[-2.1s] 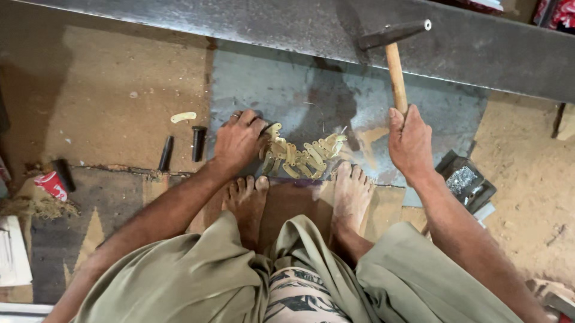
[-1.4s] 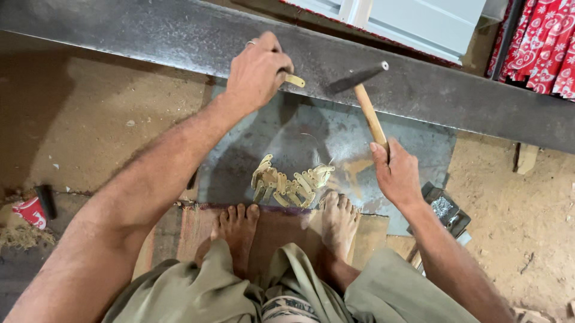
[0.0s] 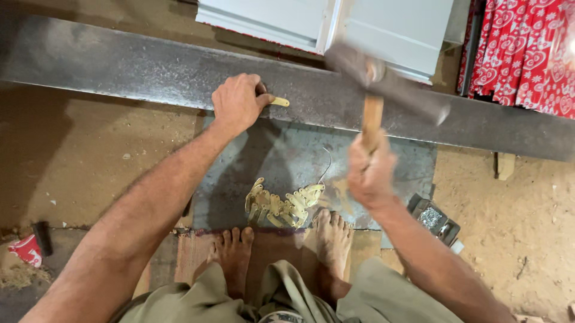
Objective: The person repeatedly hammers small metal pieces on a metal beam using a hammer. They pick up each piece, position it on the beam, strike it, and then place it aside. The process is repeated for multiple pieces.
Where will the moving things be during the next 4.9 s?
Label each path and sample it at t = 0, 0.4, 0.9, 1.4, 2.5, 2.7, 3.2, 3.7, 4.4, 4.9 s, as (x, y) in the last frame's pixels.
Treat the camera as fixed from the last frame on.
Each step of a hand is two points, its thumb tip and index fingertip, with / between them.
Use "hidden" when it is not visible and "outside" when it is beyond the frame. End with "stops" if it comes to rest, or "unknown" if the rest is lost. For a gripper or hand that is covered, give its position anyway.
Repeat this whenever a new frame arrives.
wooden-handled hammer: (373, 106) (374, 107) (344, 142) (366, 112) (356, 124) (360, 125) (357, 132) (355, 133) (353, 143) (345, 131)
small curved brass plate: (278, 101) (280, 99) (286, 100) (291, 101) (290, 103) (274, 113) (164, 184) (164, 184) hidden hidden
small curved brass plate: hidden hidden hidden hidden hidden hidden hidden (246, 222) (261, 162) (275, 110)
left hand: (272, 99)/(259, 96) (274, 98)/(261, 95) (288, 102)/(286, 92) (283, 93)/(276, 90) (281, 105)/(287, 97) (267, 112)/(264, 108) (226, 192)/(217, 184) (248, 226)/(238, 220) (298, 187)/(295, 181) (263, 104)/(257, 98)
right hand: (350, 143)/(355, 142) (355, 142)/(353, 143) (352, 170)/(363, 173) (366, 153)/(372, 157) (357, 156)/(365, 163) (359, 161)/(367, 166) (355, 167)/(366, 173) (353, 168)/(363, 173) (351, 163)/(362, 169) (350, 162)/(358, 163)

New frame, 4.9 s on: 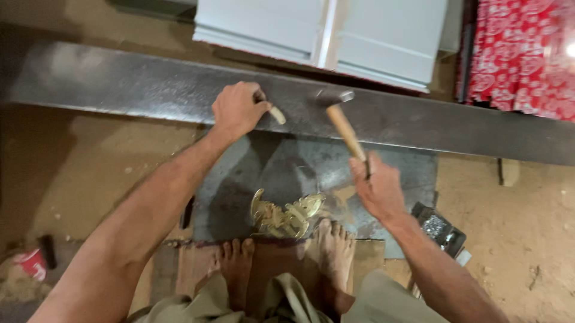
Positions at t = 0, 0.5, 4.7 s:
wooden-handled hammer: (345, 131) (348, 117) (347, 145)
small curved brass plate: (276, 114) (271, 106) (309, 101)
left hand: (263, 108)/(258, 103) (262, 100)/(253, 100) (299, 133)/(308, 102)
right hand: (352, 161)/(360, 163) (338, 155)/(343, 153) (348, 181)/(360, 169)

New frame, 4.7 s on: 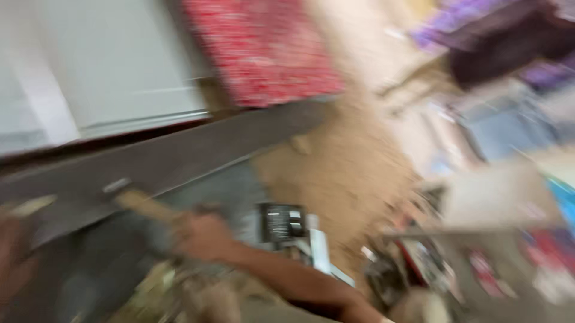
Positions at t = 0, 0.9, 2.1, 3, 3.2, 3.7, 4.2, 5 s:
wooden-handled hammer: (148, 206) (133, 146) (170, 182) (166, 187) (165, 183) (130, 183) (84, 209) (133, 202)
small curved brass plate: (32, 206) (19, 210) (25, 223) outside stops
small curved brass plate: hidden hidden hidden outside (60, 298) (29, 218) (23, 218) (35, 213)
left hand: (58, 240)/(46, 202) outside (14, 233)/(7, 223) outside (34, 304)/(22, 294) outside outside (13, 230)/(8, 215)
right hand: (171, 240)/(178, 220) (135, 194)/(145, 196) (183, 207)/(197, 209) (182, 212)/(196, 212) (181, 209)/(196, 209) (136, 218)/(151, 209) (117, 227)/(137, 217) (154, 220)/(173, 216)

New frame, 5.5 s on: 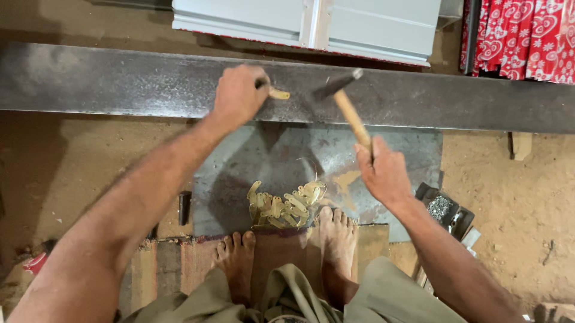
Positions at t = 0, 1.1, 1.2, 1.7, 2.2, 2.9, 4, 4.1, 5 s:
wooden-handled hammer: (350, 115) (340, 107) (359, 120) (364, 117) (357, 116) (330, 189) (316, 80) (332, 103) (323, 133)
small curved brass plate: (279, 93) (278, 97) (273, 104) (173, 186) stops
left hand: (270, 90)/(266, 86) (269, 97)/(269, 87) (268, 106)/(264, 99) (231, 191)/(229, 183) (262, 193)/(261, 181) (249, 97)/(253, 89) (242, 116)/(249, 98) (240, 116)/(248, 99) (249, 81)/(244, 80)
right hand: (360, 146)/(372, 154) (348, 139)/(361, 142) (361, 147)/(374, 152) (377, 146)/(398, 151) (373, 147)/(385, 149) (327, 219)/(331, 226) (309, 131)/(320, 139) (315, 139)/(321, 140) (322, 162)/(331, 167)

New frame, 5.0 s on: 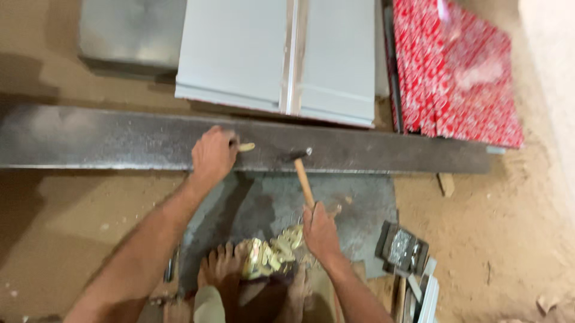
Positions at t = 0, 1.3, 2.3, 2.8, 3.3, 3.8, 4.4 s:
wooden-handled hammer: (305, 182) (286, 155) (369, 138) (322, 176) (315, 175) (299, 169) (305, 145)
small curved brass plate: (244, 146) (242, 149) (160, 226) (162, 248) stops
small curved brass plate: hidden hidden hidden hidden (245, 205) (230, 150) (233, 151)
left hand: (240, 138)/(235, 138) (237, 147)/(233, 144) (155, 228)/(149, 223) (251, 256)/(253, 250) (246, 204)/(240, 204) (221, 154)/(209, 150) (223, 153)/(212, 150)
right hand: (306, 208)/(314, 212) (288, 190)/(290, 189) (388, 127)/(373, 137) (326, 215)/(335, 221) (314, 204)/(325, 206) (310, 200)/(319, 207) (296, 175)/(295, 177)

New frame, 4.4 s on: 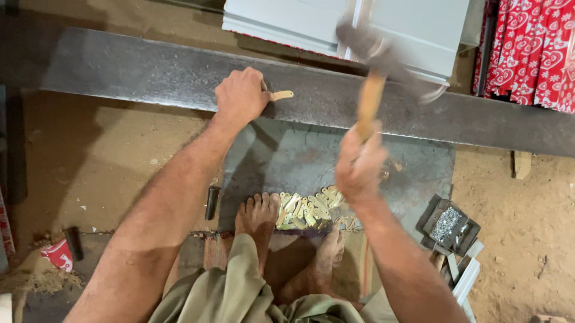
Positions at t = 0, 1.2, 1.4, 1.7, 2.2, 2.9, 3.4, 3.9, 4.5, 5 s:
wooden-handled hammer: (371, 94) (353, 129) (349, 129) (347, 122) (327, 109) (328, 121) (371, 119) (372, 124) (371, 125) (356, 120)
small curved brass plate: (281, 95) hidden hidden (285, 98) (284, 98) (285, 98) (218, 135) (194, 168) (194, 168) hidden
small curved brass plate: hidden hidden hidden hidden hidden hidden hidden hidden (289, 202) (277, 102)
left hand: (271, 97)/(260, 92) (286, 83)/(285, 82) (287, 88)/(293, 74) (273, 90)/(270, 87) (276, 92)/(268, 89) (275, 91)/(267, 86) (222, 141)/(214, 138) (283, 216)/(281, 216) (279, 208)/(282, 202) (267, 98)/(264, 94)
right hand: (355, 130)/(352, 132) (349, 154)/(359, 164) (344, 154)/(355, 164) (349, 151)/(358, 157) (340, 143)/(347, 147) (334, 149)/(342, 157) (368, 150)/(375, 159) (369, 153)/(376, 164) (367, 155)/(373, 164) (363, 156)/(373, 165)

